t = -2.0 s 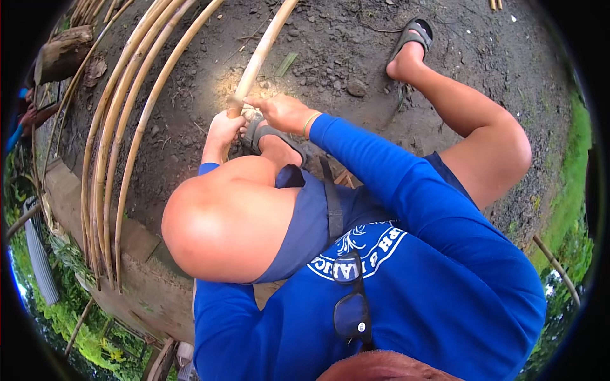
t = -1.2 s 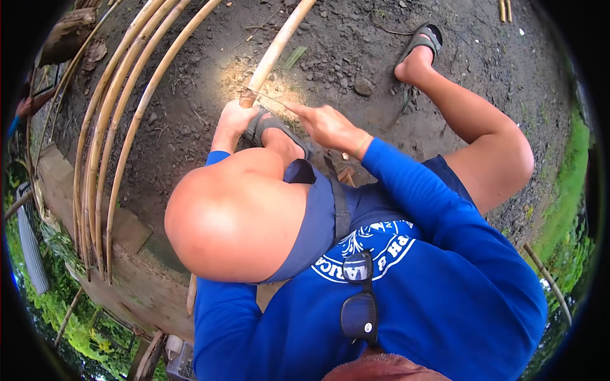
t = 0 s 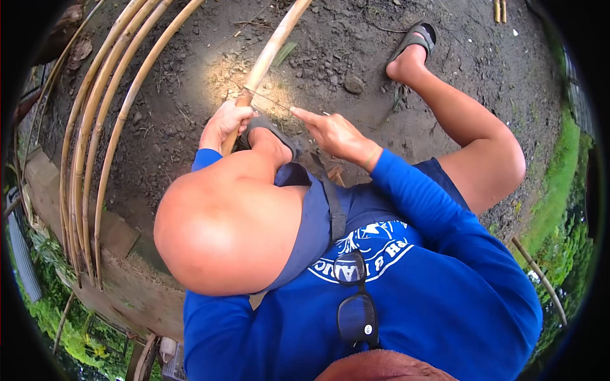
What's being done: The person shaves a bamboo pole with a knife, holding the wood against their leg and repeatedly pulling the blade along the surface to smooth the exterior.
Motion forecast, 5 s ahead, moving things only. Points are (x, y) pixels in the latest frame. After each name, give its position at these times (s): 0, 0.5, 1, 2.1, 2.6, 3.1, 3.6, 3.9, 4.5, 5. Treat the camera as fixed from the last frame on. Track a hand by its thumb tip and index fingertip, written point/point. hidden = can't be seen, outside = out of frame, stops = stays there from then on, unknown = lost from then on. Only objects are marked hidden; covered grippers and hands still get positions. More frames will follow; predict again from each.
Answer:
long pale bamboo pole: (258, 72) (261, 72) (263, 67) (263, 75) (262, 71) (266, 65) (260, 66) (269, 59) (272, 75) (277, 75)
thin-bladed knife with dark handle: (280, 106) (267, 97) (256, 82) (282, 105) (274, 100) (255, 87) (265, 95) (261, 84) (263, 95) (260, 92)
left hand: (257, 115)/(251, 117) (256, 112)/(252, 115) (261, 104)/(254, 103) (255, 118)/(252, 118) (255, 117)/(251, 118) (257, 114)/(252, 114) (252, 117)/(249, 118) (257, 110)/(252, 110) (271, 118)/(262, 120) (272, 127)/(265, 123)
right hand: (309, 128)/(293, 114) (297, 120)/(281, 104) (277, 93)/(261, 80) (318, 128)/(299, 112) (307, 117)/(290, 103) (281, 100)/(265, 85) (296, 113)/(280, 98) (290, 97)/(275, 83) (291, 112)/(275, 100) (293, 109)/(275, 92)

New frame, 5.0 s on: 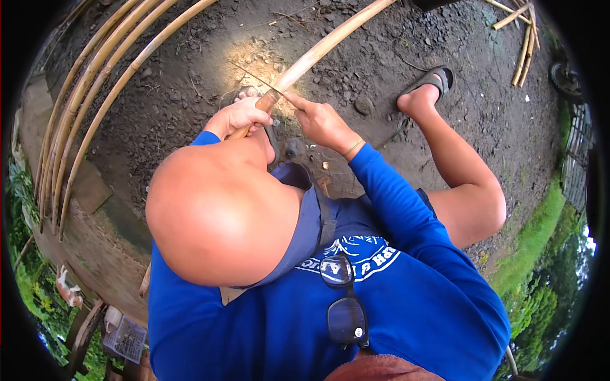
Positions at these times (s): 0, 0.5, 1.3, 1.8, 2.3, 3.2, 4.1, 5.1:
long pale bamboo pole: (292, 76) (286, 79) (286, 79) (287, 77) (287, 77) (275, 69) (280, 79) (285, 77)
thin-bladed knife with dark handle: (272, 88) (288, 107) (288, 104) (271, 93) (275, 98) (261, 91) (268, 98) (297, 119)
left hand: (272, 124)/(266, 119) (266, 129)/(264, 122) (264, 125)/(258, 121) (264, 123)/(257, 119) (265, 126)/(263, 121) (256, 116)/(254, 110) (261, 125)/(257, 117) (264, 124)/(260, 119)
right hand: (298, 112)/(286, 91) (318, 134)/(306, 113) (316, 129)/(303, 110) (296, 114)/(283, 96) (303, 120)/(288, 101) (284, 112)/(270, 91) (292, 122)/(276, 100) (319, 142)/(304, 121)

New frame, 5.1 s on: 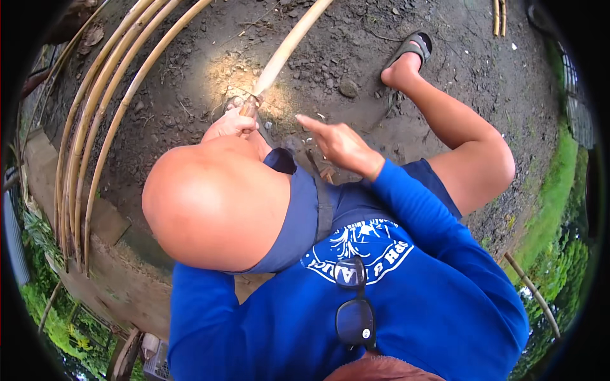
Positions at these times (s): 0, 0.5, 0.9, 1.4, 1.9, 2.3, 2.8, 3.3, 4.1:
long pale bamboo pole: (267, 77) (267, 73) (269, 77) (259, 80) (249, 79) (261, 82) stops
thin-bladed knife with dark handle: (285, 112) (256, 97) (272, 103) (268, 113) (296, 97) (276, 113) (276, 117) (270, 117) (254, 110)
left hand: (257, 125)/(253, 121) (257, 122)/(253, 119) (257, 124)/(253, 120) (247, 125)/(247, 121) (247, 122)/(242, 112) (254, 119)/(248, 118) (252, 120)/(243, 113) (251, 125)/(248, 121) (253, 127)/(250, 124)
right hand: (311, 130)/(293, 113) (293, 124)/(274, 105) (301, 124)/(282, 107) (298, 135)/(283, 116) (308, 113)/(303, 93) (294, 128)/(287, 113) (300, 136)/(290, 119) (302, 141)/(284, 121) (288, 128)/(270, 114)

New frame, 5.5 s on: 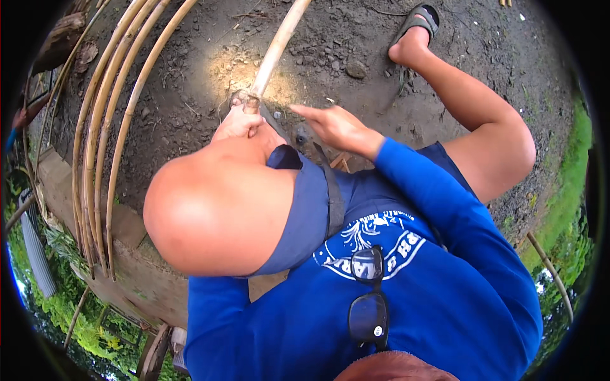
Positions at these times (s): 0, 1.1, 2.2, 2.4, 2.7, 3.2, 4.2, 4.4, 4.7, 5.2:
long pale bamboo pole: (262, 77) (259, 78) (264, 71) (259, 73) (264, 68) (261, 75) (261, 64) (261, 73) (256, 62) (266, 62)
thin-bladed knife with dark handle: (280, 105) (285, 113) (280, 94) (277, 102) (288, 95) (282, 105) (241, 84) (278, 103) (256, 85) (285, 93)
left hand: (261, 122)/(256, 123) (258, 124)/(258, 117) (261, 121)/(260, 115) (258, 120)/(255, 120) (256, 116)/(250, 106) (263, 117)/(251, 107) (257, 103)/(246, 101) (258, 109)/(246, 104) (252, 99)/(245, 95) (257, 105)/(252, 100)
right hand: (308, 124)/(293, 110) (314, 131)/(294, 116) (307, 117)/(294, 97) (299, 116)/(289, 102) (305, 109)/(295, 96) (307, 120)/(294, 105) (267, 93)/(253, 85) (302, 113)/(287, 102) (289, 102)/(271, 85) (312, 109)/(296, 93)

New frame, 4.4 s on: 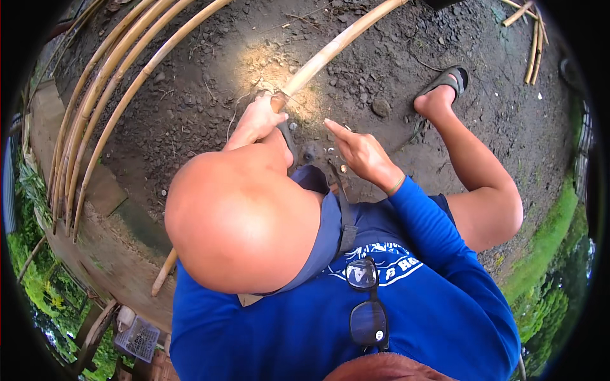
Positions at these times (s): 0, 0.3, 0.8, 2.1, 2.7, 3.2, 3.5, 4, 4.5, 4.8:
long pale bamboo pole: (301, 78) (301, 66) (311, 70) (293, 63) (298, 58) (316, 36) (293, 52) (290, 67) (300, 68) (310, 74)
thin-bladed knife with dark handle: (314, 115) (301, 90) (327, 110) (344, 95) (377, 105) (360, 107) (362, 102) (345, 108) (337, 90) (325, 114)
left hand: (285, 112)/(274, 102) (284, 101)/(277, 93) (287, 108)/(283, 102) (283, 106)/(274, 97) (270, 88)/(259, 77) (268, 106)/(257, 89) (242, 118)/(235, 102) (257, 106)/(249, 100) (284, 118)/(281, 115) (294, 117)/(284, 119)
right hand: (333, 134)/(322, 118) (327, 119)/(316, 96) (347, 135)/(337, 114) (361, 128)/(357, 99) (390, 143)/(388, 110) (367, 138)/(368, 105) (369, 138)/(371, 104) (353, 131)/(351, 107) (345, 110)/(343, 94) (339, 131)/(336, 119)

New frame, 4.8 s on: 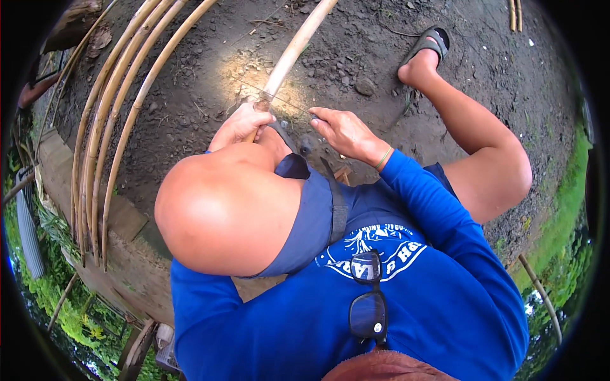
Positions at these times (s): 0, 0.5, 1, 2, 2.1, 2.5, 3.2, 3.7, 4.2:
long pale bamboo pole: (278, 74) (277, 83) (276, 86) (281, 84) (281, 83) (282, 81) (281, 82) (284, 81) (276, 84)
thin-bladed knife with dark handle: (298, 109) (299, 119) (303, 125) (303, 120) (279, 106) (283, 108) (309, 120) (290, 111) (273, 108)
right hand: (314, 121)/(311, 110) (320, 133)/(315, 121) (317, 138)/(314, 129) (313, 132)/(312, 123) (295, 120)/(295, 113) (300, 119)/(300, 113) (318, 130)/(319, 126) (303, 121)/(301, 109) (300, 127)/(287, 108)

